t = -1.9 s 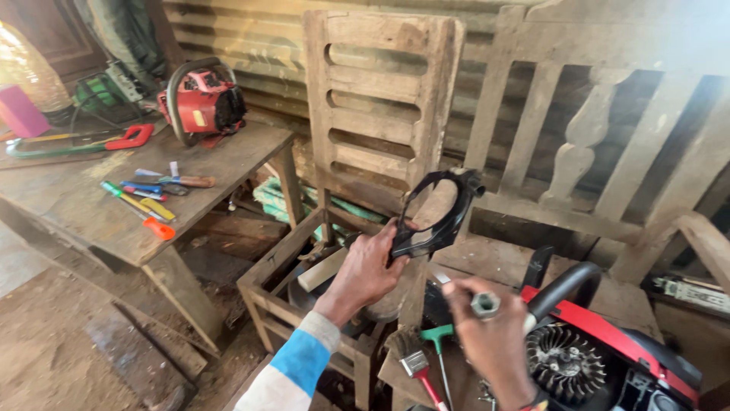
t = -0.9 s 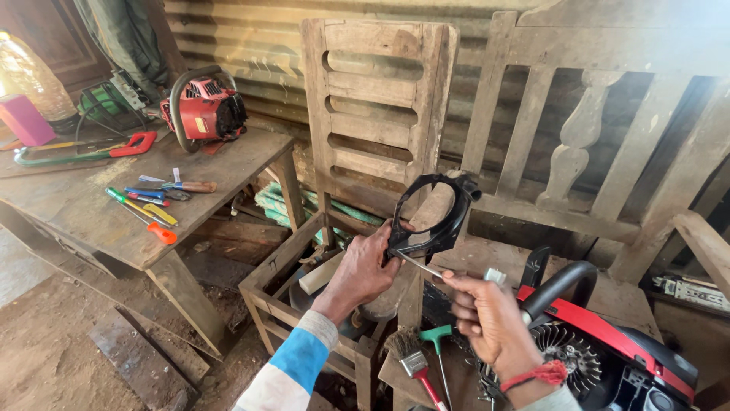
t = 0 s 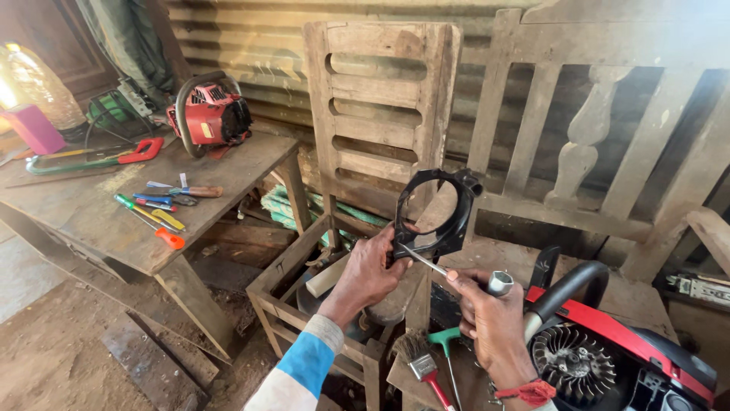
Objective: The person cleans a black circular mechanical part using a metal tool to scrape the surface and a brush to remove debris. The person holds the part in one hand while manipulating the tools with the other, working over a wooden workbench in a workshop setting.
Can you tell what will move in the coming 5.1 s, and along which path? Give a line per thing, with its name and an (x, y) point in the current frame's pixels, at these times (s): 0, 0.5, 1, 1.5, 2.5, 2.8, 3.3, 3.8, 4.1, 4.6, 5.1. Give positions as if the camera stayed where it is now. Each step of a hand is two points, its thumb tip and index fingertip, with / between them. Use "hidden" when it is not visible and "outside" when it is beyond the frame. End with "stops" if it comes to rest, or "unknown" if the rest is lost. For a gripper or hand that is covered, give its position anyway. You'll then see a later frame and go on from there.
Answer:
black plastic ring-shaped shroud: (437, 212) (440, 212) (432, 208) (435, 211) (439, 214) (432, 211) (421, 216) (419, 211) (419, 207) (424, 218) (419, 212)
metal socket wrench with screwdriver tip: (456, 277) (447, 235) (422, 264) (465, 279) (480, 287) (464, 275) (442, 283) (458, 281) (453, 290) (455, 282) (434, 278)
left hand: (411, 261)/(414, 226) (409, 258)/(416, 226) (405, 253)/(408, 224) (407, 259)/(410, 226) (409, 260)/(412, 226) (398, 255)/(399, 233) (399, 245)/(399, 221) (395, 240)/(397, 220) (397, 239)/(400, 216) (390, 235)/(389, 209) (399, 247)/(399, 223)
right hand: (451, 277)/(448, 275) (437, 242)/(439, 249) (440, 272)/(437, 272) (455, 286)/(455, 286) (466, 281)/(462, 271) (461, 274)/(459, 262) (432, 282)/(433, 270) (438, 279)/(438, 264) (438, 280)/(432, 267) (451, 281)/(453, 276) (436, 283)/(431, 281)

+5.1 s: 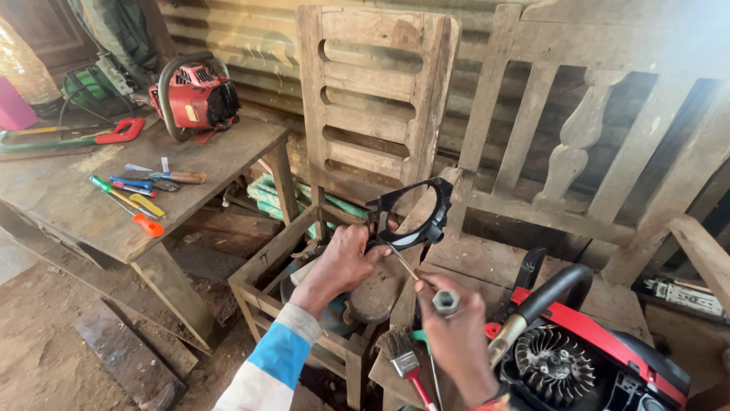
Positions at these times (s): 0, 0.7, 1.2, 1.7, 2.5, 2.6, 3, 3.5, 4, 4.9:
black plastic ring-shaped shroud: (411, 215) (411, 212) (410, 214) (406, 205) (405, 211) (404, 211) (409, 210) (417, 206) (427, 204) (427, 211)
metal socket wrench with screwdriver tip: (423, 283) (431, 284) (442, 268) (433, 274) (416, 281) (443, 291) (446, 288) (457, 269) (445, 275) (467, 297)
left hand: (388, 249)/(390, 225) (388, 247)/(380, 228) (385, 251)/(388, 231) (373, 215)/(376, 191) (380, 237)/(380, 235) (381, 235)/(379, 236) (388, 236)/(377, 241) (392, 228)/(372, 241) (407, 218)/(392, 206) (392, 240)/(390, 230)
right hand: (425, 288)/(420, 285) (439, 307)/(443, 262) (437, 300)/(443, 255) (430, 281)/(430, 265) (418, 292)/(413, 283) (436, 287)/(429, 275) (438, 297)/(432, 279) (458, 274)/(454, 260) (442, 278)/(440, 269) (459, 299)/(461, 290)

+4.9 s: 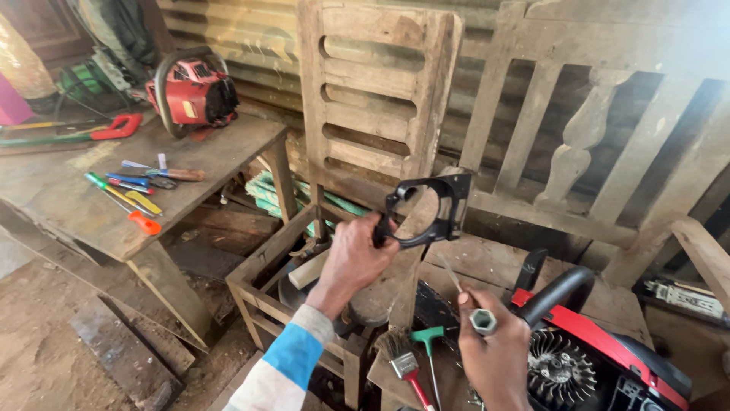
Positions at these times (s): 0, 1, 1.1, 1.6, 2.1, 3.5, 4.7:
black plastic ring-shaped shroud: (427, 210) (424, 204) (426, 206) (407, 211) (397, 210) (397, 209) (410, 215)
metal socket wrench with screwdriver tip: (467, 297) (448, 272) (439, 296) (449, 293) (418, 280) (430, 278) (427, 276)
left hand: (390, 239)/(389, 229) (397, 237)/(395, 230) (395, 238)/(397, 232) (374, 237)/(374, 232) (380, 249)/(378, 237) stops
right hand: (458, 299)/(460, 290) (445, 279)/(442, 268) (437, 284)/(436, 275) (444, 287)/(443, 273) (416, 284)/(416, 273) (426, 284)/(424, 273) (425, 280)/(425, 270)

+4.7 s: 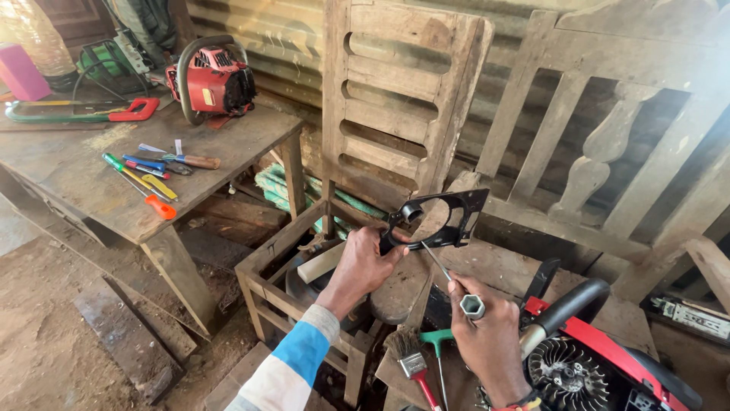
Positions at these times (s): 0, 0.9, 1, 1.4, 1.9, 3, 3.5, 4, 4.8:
black plastic ring-shaped shroud: (437, 220) (439, 221) (439, 220) (429, 213) (425, 212) (423, 234) (432, 232) (442, 179) (453, 207)
metal socket wrench with screwdriver tip: (453, 282) (451, 287) (451, 285) (455, 281) (468, 271) (531, 298) (519, 296) (522, 285) (466, 295)
left hand: (406, 251)/(404, 238) (409, 250)/(408, 237) (406, 251)/(405, 240) (405, 249)/(406, 239) (405, 250)/(403, 241) (358, 238)/(395, 212) (372, 239)/(382, 229) (421, 218)/(429, 215) (433, 241)/(437, 240)
right hand: (451, 285)/(451, 276) (447, 286)/(446, 280) (446, 290)/(447, 285) (449, 292)/(447, 288) (462, 283)/(465, 280) (531, 297)/(534, 282) (519, 297)/(522, 280) (517, 290)/(516, 270) (458, 299)/(457, 285)

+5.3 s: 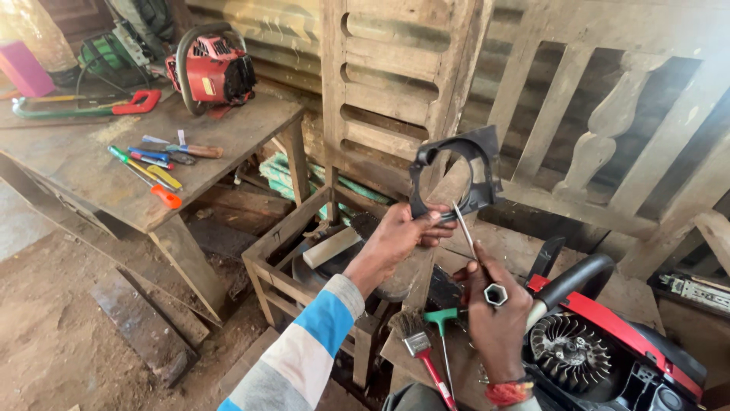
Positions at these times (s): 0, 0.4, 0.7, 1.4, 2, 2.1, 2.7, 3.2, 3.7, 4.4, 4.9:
black plastic ring-shaped shroud: (455, 175) (447, 162) (444, 164) (446, 153) (456, 157) (462, 161) (477, 186) (478, 186) (479, 186) (457, 167) (471, 173)
metal socket wrench with screwdriver tip: (477, 258) (456, 257) (471, 258) (466, 266) (486, 267) (485, 268) (507, 257) (512, 250) (515, 250) (510, 253) (506, 250)
left hand: (436, 214)/(449, 210) (419, 188)/(446, 199) (418, 189)/(442, 201) (424, 190)/(444, 191) (433, 195)/(449, 197) (435, 197)/(451, 199) (443, 209)/(454, 219) (448, 210)/(462, 219) (448, 210)/(461, 218) (435, 196)/(450, 203) (445, 202)/(458, 209)
right hand: (466, 267)/(471, 243) (458, 266)/(467, 240) (462, 268)/(468, 247) (463, 273)/(459, 260) (490, 270)/(479, 262) (489, 267)/(479, 261) (505, 259)/(500, 255) (518, 251)/(518, 254) (516, 250)/(512, 250) (514, 257)/(506, 253) (509, 255)/(498, 252)

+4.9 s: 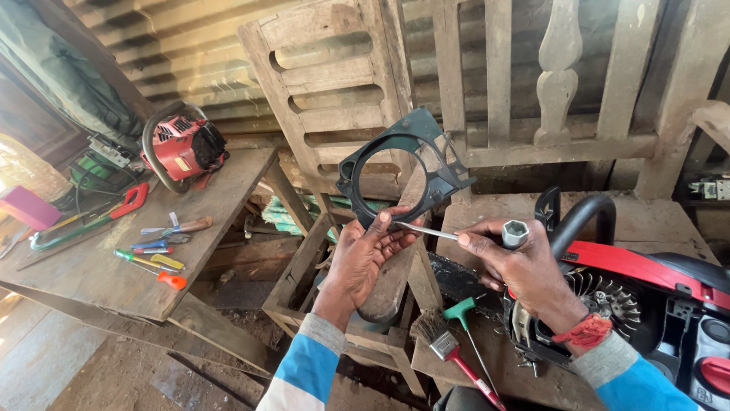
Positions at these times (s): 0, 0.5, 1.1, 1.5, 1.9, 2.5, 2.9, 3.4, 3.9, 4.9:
black plastic ring-shaped shroud: (401, 172) (401, 170) (405, 170) (399, 167) (401, 168) (405, 167) (398, 168) (413, 175) (403, 173) (416, 176)
right hand: (464, 240)/(456, 240) (461, 246)/(455, 247) (458, 255)/(452, 248) (475, 246)/(467, 239) (467, 249)/(458, 246) (460, 252)/(453, 248) (461, 252)/(457, 249) (456, 250)/(451, 249) (460, 252)/(454, 250) (461, 245)/(457, 249)

